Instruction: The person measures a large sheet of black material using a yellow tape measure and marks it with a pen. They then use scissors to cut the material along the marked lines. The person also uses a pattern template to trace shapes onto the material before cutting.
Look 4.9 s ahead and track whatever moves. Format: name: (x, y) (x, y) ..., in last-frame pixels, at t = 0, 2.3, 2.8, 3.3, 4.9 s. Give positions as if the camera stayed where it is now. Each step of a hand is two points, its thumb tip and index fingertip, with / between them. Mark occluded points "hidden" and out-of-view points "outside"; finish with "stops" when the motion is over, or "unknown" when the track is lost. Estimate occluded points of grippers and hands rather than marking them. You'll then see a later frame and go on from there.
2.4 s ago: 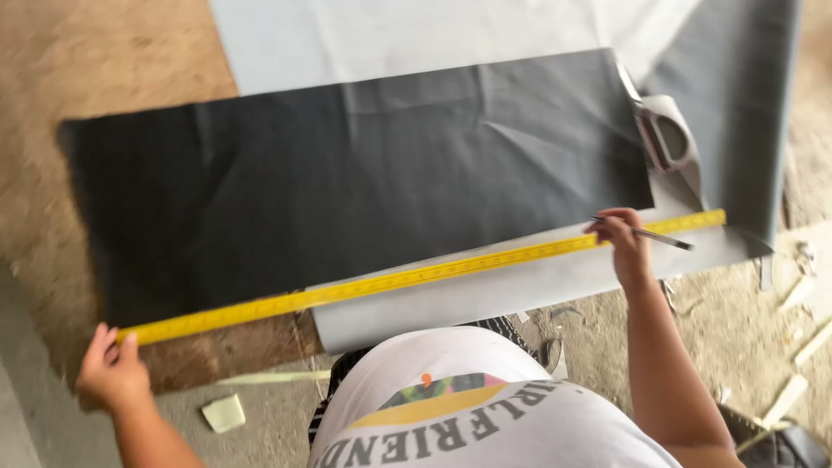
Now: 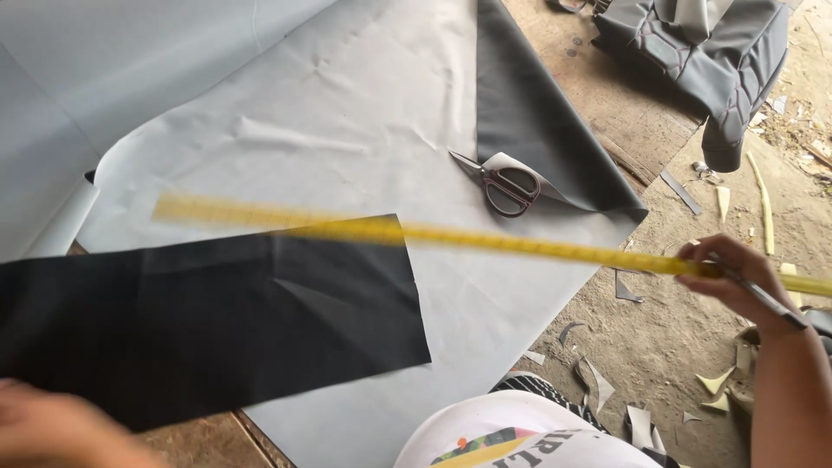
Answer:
long yellow ruler: (507, 244) (544, 145) stops
pen: (758, 292) hidden hidden hidden outside
dark gray seat cover with red stitching: (702, 65) (702, 65) (702, 65) (699, 62) (677, 41)
curled black and white vinyl scrap: (695, 13) outside outside (652, 8) outside
right hand: (679, 283)/(690, 267) (685, 37)/(696, 15) outside (643, 77)/(656, 49) outside

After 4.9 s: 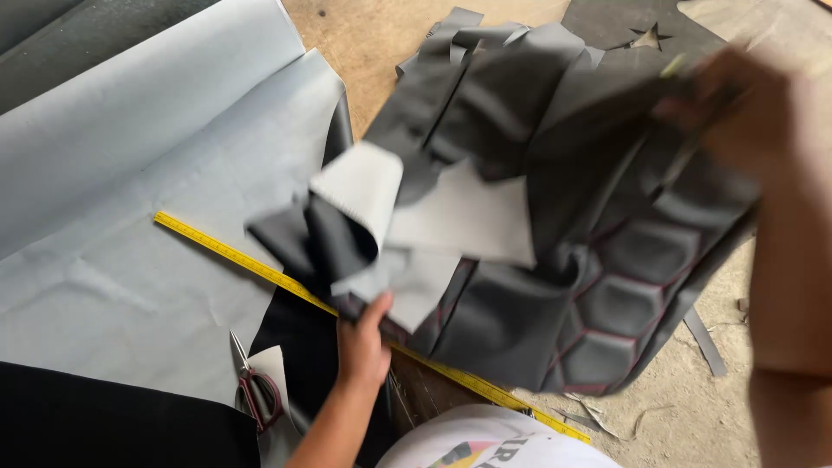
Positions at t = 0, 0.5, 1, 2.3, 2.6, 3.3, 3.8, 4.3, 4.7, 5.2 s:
long black vinyl strip: (104, 423) (104, 423) (104, 423) outside outside outside (179, 456) (173, 464) (193, 449) (193, 449)
pen: (689, 146) hidden hidden (371, 372) (249, 450) (147, 409) (240, 420) outside outside (108, 394)
dark trapezoid pattern template: hidden (590, 237) (590, 237) (284, 422) outside outside outside outside outside outside
dark gray seat cover with red stitching: (546, 227) (748, 23) hidden hidden hidden hidden hidden hidden hidden hidden
curled black and white vinyl scrap: (354, 208) (412, 197) (458, 188) hidden hidden hidden hidden hidden hidden hidden
angular light gray vinyl scrap: (468, 218) (521, 149) (559, 99) hidden hidden hidden hidden hidden hidden hidden
left hand: (392, 292)/(378, 276) outside (526, 226)/(512, 201) outside outside outside outside outside outside (55, 411)/(44, 401)

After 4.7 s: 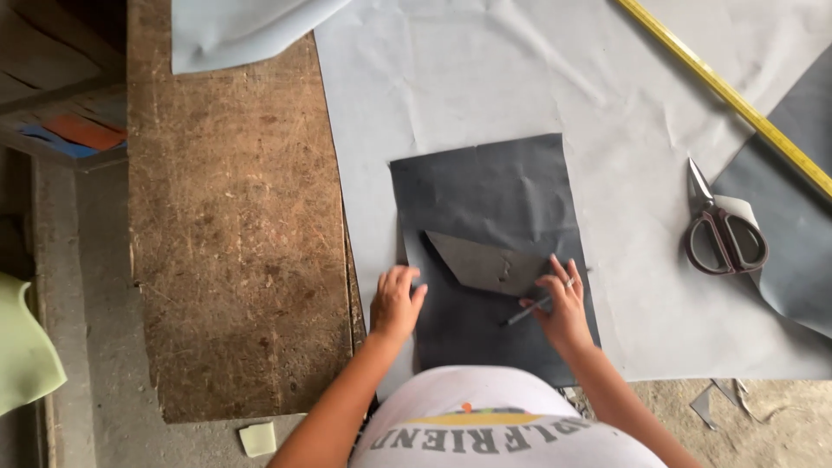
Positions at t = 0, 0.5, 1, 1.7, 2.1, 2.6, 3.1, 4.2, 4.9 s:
pen: (536, 306) (523, 191) (518, 183) (516, 180) (515, 178) (512, 178) (515, 170) stops
dark trapezoid pattern template: (501, 266) (475, 166) (475, 160) (474, 162) (474, 163) (476, 164) (477, 166) stops
left hand: (424, 285)/(417, 272) (414, 182)/(407, 166) (407, 168)/(398, 163) (404, 167)/(396, 157) (404, 167)/(395, 157) (406, 167)/(393, 161) (406, 166)/(394, 160) (465, 201)/(467, 179) (460, 190)/(451, 159)
right hand: (523, 299)/(542, 279) (502, 196)/(518, 170) (497, 183)/(516, 163) (495, 182)/(514, 162) (494, 179)/(513, 158) (491, 181)/(514, 154) (492, 182)/(517, 150) stops

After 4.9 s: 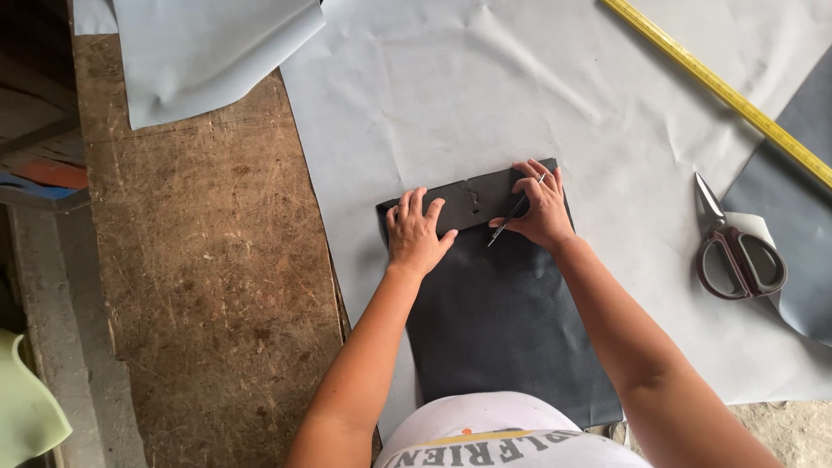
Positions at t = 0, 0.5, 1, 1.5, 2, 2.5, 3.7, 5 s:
long black vinyl strip: (501, 316) (501, 316) (501, 316) (478, 336) (470, 314) stops
long yellow ruler: (771, 130) (771, 130) (770, 135) (727, 120) (734, 242) (669, 194) (654, 165) (648, 165)
pen: (516, 212) (532, 204) (785, 187) (799, 215) (718, 234) (647, 191) (633, 174) (561, 161)
dark trapezoid pattern template: (472, 202) (486, 183) (602, 122) stops
left hand: (452, 233)/(440, 202) (462, 268)/(453, 230) (430, 395)/(405, 375) (418, 404)/(410, 420) (371, 332)/(356, 327) (354, 241)/(342, 237) stops
right hand: (489, 225)/(515, 191) (512, 208)/(546, 183) (768, 182)/(821, 170) (799, 187)/(813, 169) (707, 209)/(691, 190) (632, 177)/(615, 158) (617, 164)/(614, 139) (529, 169)/(526, 165)

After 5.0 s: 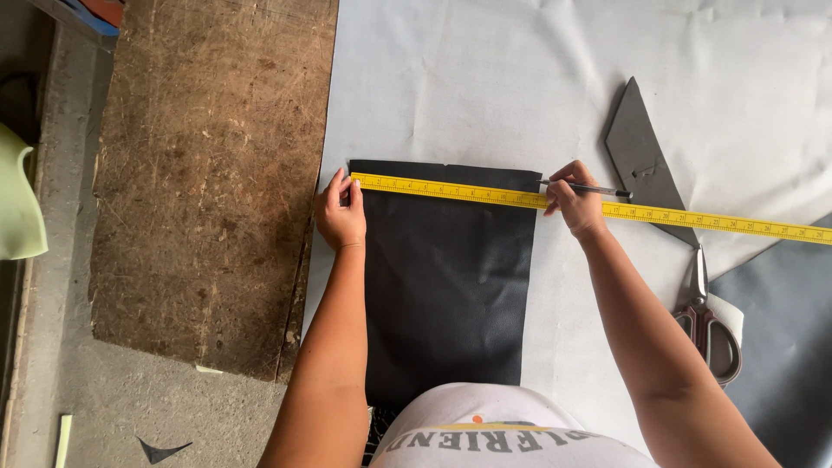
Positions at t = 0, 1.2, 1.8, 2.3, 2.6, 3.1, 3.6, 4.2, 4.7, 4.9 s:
long black vinyl strip: (442, 296) (442, 296) (442, 296) (442, 296) (438, 295) (440, 311) (477, 185) (460, 174) (438, 207) (440, 215)
long yellow ruler: (657, 216) (648, 217) (682, 256) (723, 283) (806, 463) stops
pen: (585, 187) (573, 187) (616, 244) (673, 193) (517, 189) (591, 230) (602, 453) (778, 306) (799, 310) (799, 310)
scissors with maroon handles: (705, 325) (705, 325) (705, 325) (705, 325) (705, 325) (705, 325) (705, 325) (705, 325) (704, 360) (698, 377)
left hand: (354, 181)/(342, 169) (355, 180)/(344, 168) (348, 226)/(324, 207) (317, 403)/(296, 386) (369, 410)/(346, 376) (330, 456)/(322, 452) (406, 132)/(384, 122) (522, 353)/(504, 363) (446, 407)/(432, 426) (438, 416)/(437, 424)
right hand: (550, 183)/(549, 178) (546, 182)/(542, 180) (588, 222)/(591, 208) (678, 153)/(673, 145) (503, 186)/(515, 163) (570, 189)/(583, 189) (567, 396)/(576, 395) (762, 291)/(794, 300) (680, 360)/(723, 329) (683, 360)/(720, 333)

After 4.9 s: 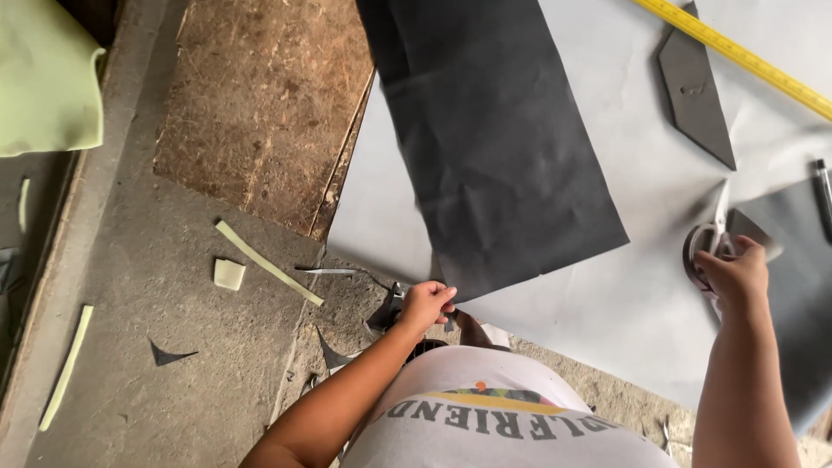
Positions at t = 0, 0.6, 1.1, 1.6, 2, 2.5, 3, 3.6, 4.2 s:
long black vinyl strip: (481, 117) (495, 133) (492, 145) (492, 146) (494, 147) (491, 156) (490, 162) stops
scissors with maroon handles: (715, 244) (506, 388) (469, 367) (466, 360) (466, 359) (474, 369) (472, 372) (472, 367) (466, 365)
left hand: (453, 290)/(451, 297) (443, 300)/(442, 303) (444, 304)/(445, 307) (444, 306)/(446, 308) (441, 303)/(443, 306) (440, 310)/(442, 310) (447, 315)/(448, 316) (439, 311)/(439, 313) (448, 315)/(447, 313)
right hand: (700, 259)/(739, 241) (488, 387)/(487, 388) (448, 363)/(451, 353) (449, 352)/(451, 354) (446, 359)/(452, 348) (458, 375)/(459, 354) (450, 375)/(447, 354) (456, 370)/(457, 352) (451, 365)/(446, 348)

